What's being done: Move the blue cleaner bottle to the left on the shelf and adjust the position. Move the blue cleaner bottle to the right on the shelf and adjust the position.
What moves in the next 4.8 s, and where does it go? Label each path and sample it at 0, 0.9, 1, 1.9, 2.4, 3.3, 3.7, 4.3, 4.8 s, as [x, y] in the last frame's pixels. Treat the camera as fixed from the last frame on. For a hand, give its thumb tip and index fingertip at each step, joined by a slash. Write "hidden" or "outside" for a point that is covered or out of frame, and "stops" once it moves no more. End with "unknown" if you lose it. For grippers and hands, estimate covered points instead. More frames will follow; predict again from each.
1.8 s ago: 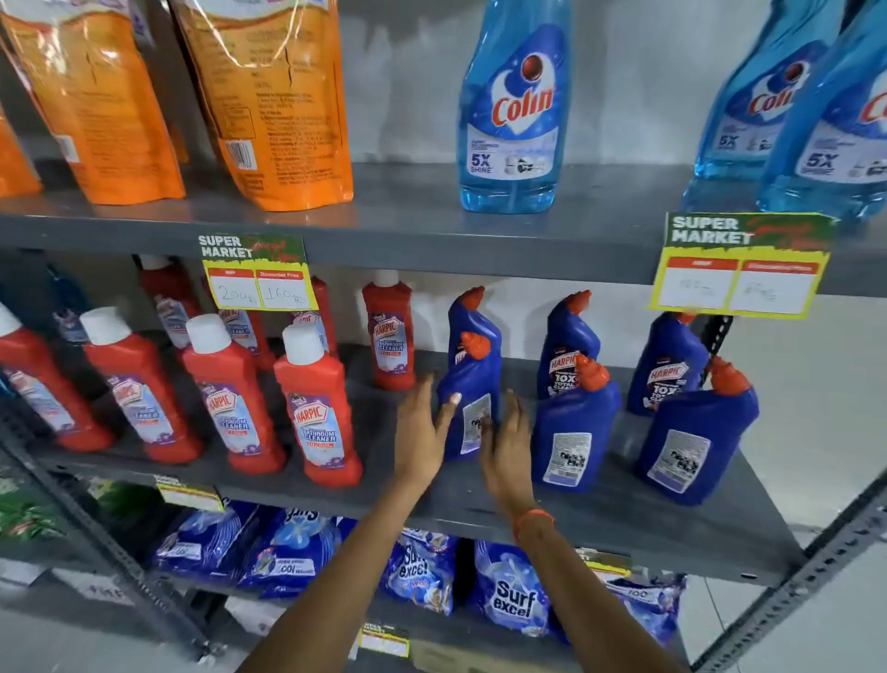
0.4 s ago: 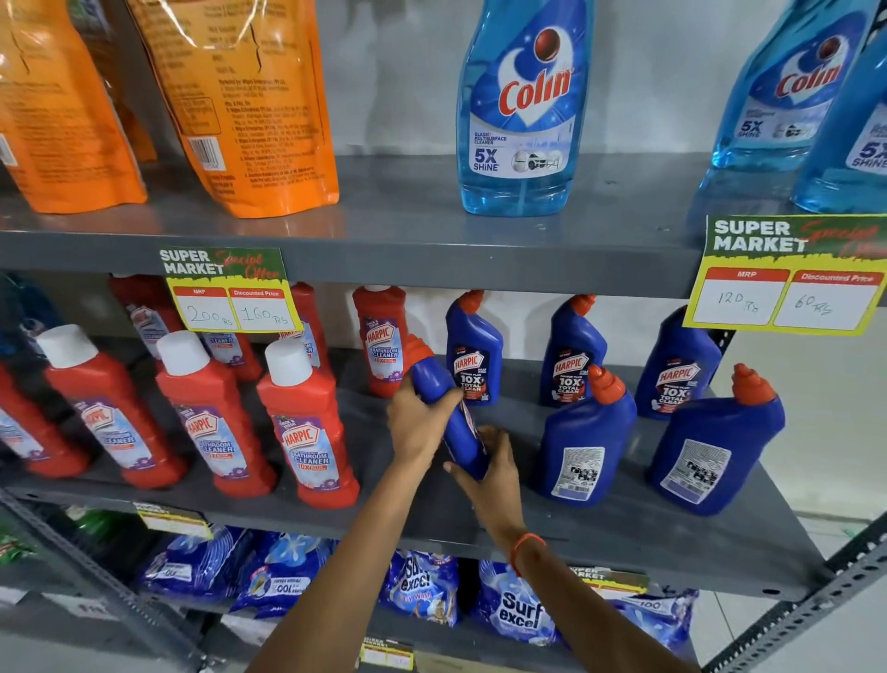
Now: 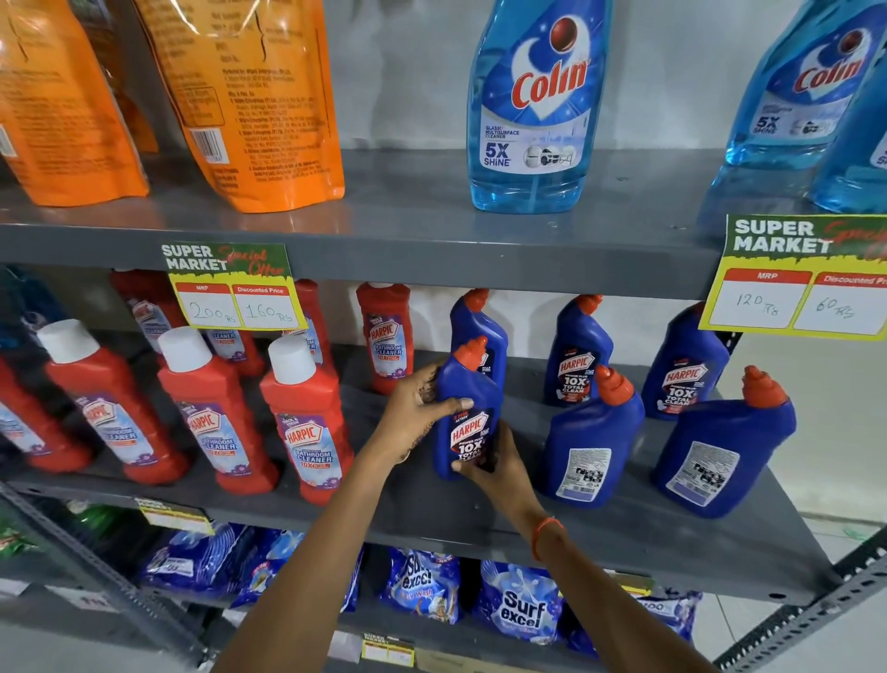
blue Harpic bottle with orange cap: [592, 441] [592, 441] [592, 441] [616, 441] [606, 433] [602, 441] [618, 442] stops
left hand: [468, 405]/[460, 371] [490, 422]/[433, 354] [519, 427]/[465, 351] [675, 454]/[604, 423] [631, 427]/[608, 413] [599, 432]/[581, 380] [684, 424]/[650, 348] [799, 460]/[716, 406] [756, 430]/[709, 405]
right hand: [451, 470]/[480, 424] [463, 463]/[502, 432] [484, 471]/[510, 445] [607, 492]/[625, 475] [586, 507]/[615, 470] [589, 496]/[613, 466] [690, 498]/[723, 477] [721, 499]/[724, 470] [724, 507]/[745, 480]

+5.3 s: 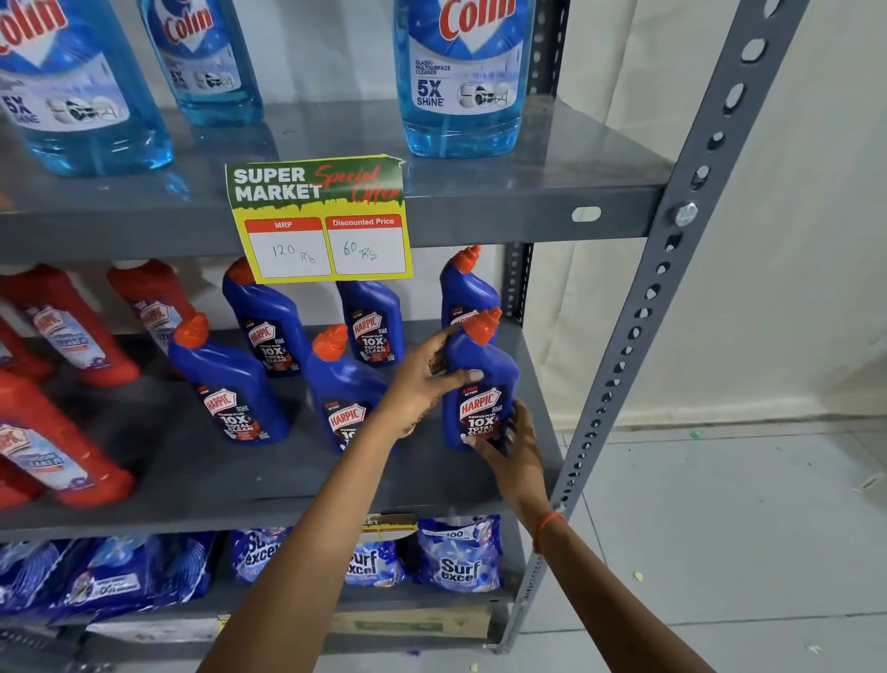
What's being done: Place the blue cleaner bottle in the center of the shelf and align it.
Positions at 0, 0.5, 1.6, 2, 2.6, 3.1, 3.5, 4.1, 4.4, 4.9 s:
blue Harpic bottle with orange cap: [231, 387] [231, 387] [231, 387] [231, 387] [231, 387] [231, 387] [231, 387] [231, 387] [237, 381] [233, 419]
blue Harpic bottle with orange cap: [345, 394] [345, 394] [345, 394] [345, 394] [362, 394] [358, 427] [357, 426] [348, 432] stops
blue Harpic bottle with orange cap: [480, 386] [475, 390] [486, 413] [487, 419] stops
left hand: [476, 378]/[466, 334] [460, 441]/[453, 411] [467, 474]/[454, 449] [458, 484]/[443, 454] [345, 460]/[332, 422] [338, 484]/[336, 461] [336, 484]/[331, 459] [188, 409]/[198, 405] [226, 426]/[212, 399] [215, 472]/[215, 451]
right hand: [469, 437]/[505, 398] [484, 442]/[506, 404] [494, 479]/[509, 444] [478, 490]/[507, 457] [371, 460]/[394, 420] [362, 491]/[390, 453] [360, 492]/[387, 453] [211, 417]/[210, 379] [245, 428]/[269, 398] [236, 480]/[267, 439]

